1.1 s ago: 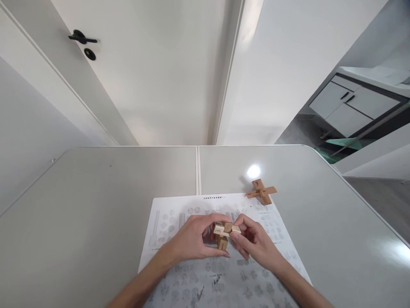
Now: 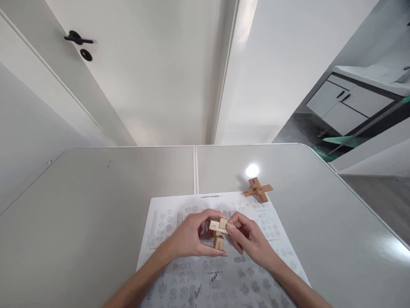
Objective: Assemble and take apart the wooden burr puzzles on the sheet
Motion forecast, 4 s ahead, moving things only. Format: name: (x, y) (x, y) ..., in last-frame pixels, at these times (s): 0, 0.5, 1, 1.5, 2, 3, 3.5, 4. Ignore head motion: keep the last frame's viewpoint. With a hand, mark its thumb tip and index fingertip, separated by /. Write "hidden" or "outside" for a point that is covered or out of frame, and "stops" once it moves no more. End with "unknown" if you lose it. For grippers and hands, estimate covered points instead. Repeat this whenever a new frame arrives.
light wooden burr puzzle: (219, 235) (210, 216) (206, 209) (214, 218) (219, 226) (221, 229) (221, 231) (246, 202)
light notched wooden puzzle piece: (219, 227) (210, 209) (206, 203) (214, 211) (220, 220) (222, 224) hidden hidden
light notched wooden puzzle piece: hidden hidden (221, 227) (229, 229) (228, 230) (226, 233) (222, 234) hidden
left hand: (227, 260)/(226, 222) (220, 233)/(212, 205) (216, 222)/(208, 198) (224, 238)/(217, 204) (226, 245)/(224, 212) (228, 255)/(227, 216) (227, 251)/(229, 221) (223, 235)/(221, 203)
right hand: (228, 226)/(233, 234) (222, 234)/(221, 220) (220, 241)/(221, 213) (232, 239)/(221, 211) (230, 237)/(220, 213) (229, 231)/(223, 224) (229, 231)/(235, 250) (249, 201)/(251, 219)

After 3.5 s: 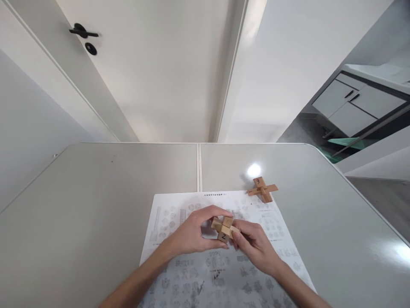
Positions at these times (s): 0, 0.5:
light wooden burr puzzle: (224, 229) (249, 201)
left hand: (230, 250)/(232, 220) (226, 234)/(225, 202)
right hand: (232, 231)/(238, 249) (253, 200)/(255, 219)

